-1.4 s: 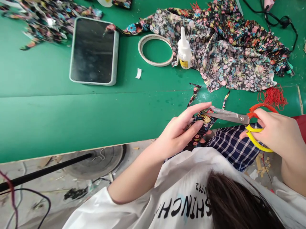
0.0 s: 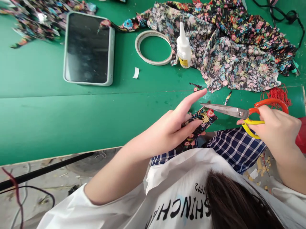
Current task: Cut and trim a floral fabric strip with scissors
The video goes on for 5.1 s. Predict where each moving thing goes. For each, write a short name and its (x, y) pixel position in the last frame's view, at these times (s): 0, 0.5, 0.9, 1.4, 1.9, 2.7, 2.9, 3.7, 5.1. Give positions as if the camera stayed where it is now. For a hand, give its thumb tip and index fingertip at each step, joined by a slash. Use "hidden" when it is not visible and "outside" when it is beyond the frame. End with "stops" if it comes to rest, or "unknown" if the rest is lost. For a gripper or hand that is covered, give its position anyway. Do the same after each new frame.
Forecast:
scissors with red and yellow handles: (242, 113) (224, 111) (207, 109) (225, 82) (208, 103) (209, 92) (239, 96) (213, 130) (213, 132)
black floral fabric strip: (198, 126) (174, 115) (176, 109) (144, 97) (172, 101) (181, 133) (151, 103) (71, 115) (102, 115)
left hand: (203, 124)/(205, 91) (187, 114)/(185, 97) (185, 98)/(184, 87) (141, 87)/(133, 70) (173, 104)/(170, 92) (180, 128)/(171, 136) (152, 111)/(149, 111) (121, 139)/(87, 123) (161, 137)/(117, 131)

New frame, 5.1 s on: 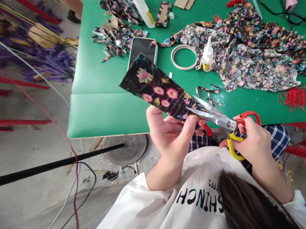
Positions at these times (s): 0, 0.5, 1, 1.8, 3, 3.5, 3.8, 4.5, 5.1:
scissors with red and yellow handles: (229, 124) (230, 123) (236, 120) (225, 119) (226, 115) (225, 118) (220, 116) stops
black floral fabric strip: (165, 95) (173, 96) (173, 95) (173, 94) (168, 95) (164, 94) (166, 95) (169, 96) (170, 98)
left hand: (195, 115)/(170, 107) (198, 115)/(177, 105) (196, 113)/(175, 105) (197, 112)/(175, 104) (192, 108)/(172, 104) (185, 109)/(166, 103) (188, 110)/(169, 104) (192, 111)/(171, 105) (193, 112)/(172, 107)
right hand: (223, 133)/(237, 129) (229, 128)/(240, 129) (227, 130)/(240, 125) (223, 125)/(235, 120) (214, 130)/(230, 121) (216, 128)/(232, 117) (215, 126)/(230, 117) (220, 122)/(232, 121) (223, 120)/(231, 120)

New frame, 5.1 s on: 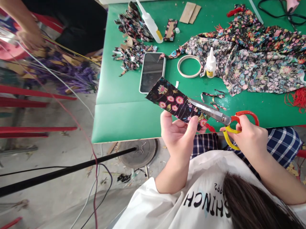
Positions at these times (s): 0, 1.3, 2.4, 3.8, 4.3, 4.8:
black floral fabric strip: (177, 105) (184, 105) (184, 107) (194, 110) (194, 110) (195, 115)
left hand: (198, 117)/(179, 113) (204, 120)/(187, 111) (204, 120)/(189, 113) (211, 124)/(197, 116) (211, 123)/(198, 117) (200, 122)/(202, 113)

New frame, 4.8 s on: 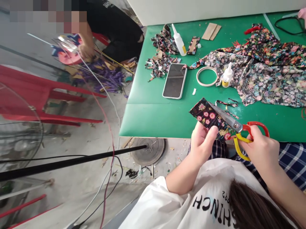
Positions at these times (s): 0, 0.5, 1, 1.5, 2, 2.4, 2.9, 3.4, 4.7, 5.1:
scissors with red and yellow handles: (236, 126) (235, 130) (230, 131) (231, 131) (231, 130) (231, 130) (243, 128) (239, 130) (246, 128) (240, 132)
black floral fabric strip: (212, 120) (206, 125) (209, 126) (209, 125) (209, 126) (209, 125) (209, 126) (214, 133) (212, 133) (211, 136)
left hand: (216, 127)/(217, 119) (201, 123)/(206, 118) (208, 125)/(207, 117) (208, 125)/(208, 119) (208, 125)/(209, 118) (209, 124)/(209, 117) (207, 126)/(208, 118) (213, 132)/(215, 123) (210, 130)/(213, 123) (210, 133)/(213, 127)
right hand: (239, 134)/(247, 135) (227, 145)/(241, 137) (232, 140)/(239, 136) (234, 139)/(242, 137) (234, 138)/(243, 137) (236, 137)/(243, 137) (231, 142)/(246, 136) (238, 137)/(248, 136) (233, 143)/(248, 133) (236, 141)/(249, 139)

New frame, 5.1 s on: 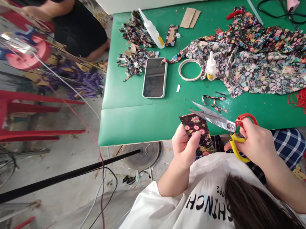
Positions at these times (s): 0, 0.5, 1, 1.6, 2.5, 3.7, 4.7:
scissors with red and yellow handles: (229, 126) (231, 125) (252, 113) (238, 81) (245, 78) (237, 101) (234, 102)
black floral fabric strip: (197, 135) (196, 135) (196, 133) (205, 126) (207, 114) (192, 119) (194, 122)
left hand: (196, 132)/(199, 124) (195, 132)/(199, 125) (196, 129)/(198, 122) (208, 120)/(211, 117) (208, 125)/(203, 116) (192, 128)/(189, 121) (193, 129)/(190, 122)
right hand: (225, 136)/(239, 132) (230, 132)/(240, 129) (232, 129)/(239, 124) (212, 106)/(221, 103) (220, 99)/(231, 94) (237, 109)/(248, 95) (236, 106)/(245, 99)

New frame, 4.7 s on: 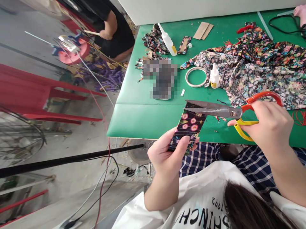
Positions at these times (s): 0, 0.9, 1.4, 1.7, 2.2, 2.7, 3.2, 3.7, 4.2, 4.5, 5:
scissors with red and yellow handles: (232, 113) (233, 113) (231, 114) (231, 113) (231, 113) (231, 114) (230, 113) (230, 114) (230, 114) (240, 109) (230, 114)
black floral fabric strip: (189, 128) (190, 126) (194, 127) stops
left hand: (187, 135)/(185, 128) (188, 135)/(186, 126) (191, 137)/(189, 128) stops
right hand: (233, 117)/(245, 112) (227, 124)/(245, 113) (232, 117)/(244, 113) (230, 117)/(245, 112) (232, 116)/(246, 114) (225, 123)/(243, 113) (230, 117)/(244, 112) (228, 118)/(243, 112) (230, 118)/(244, 113) (232, 117)/(249, 115) (229, 121)/(243, 113)

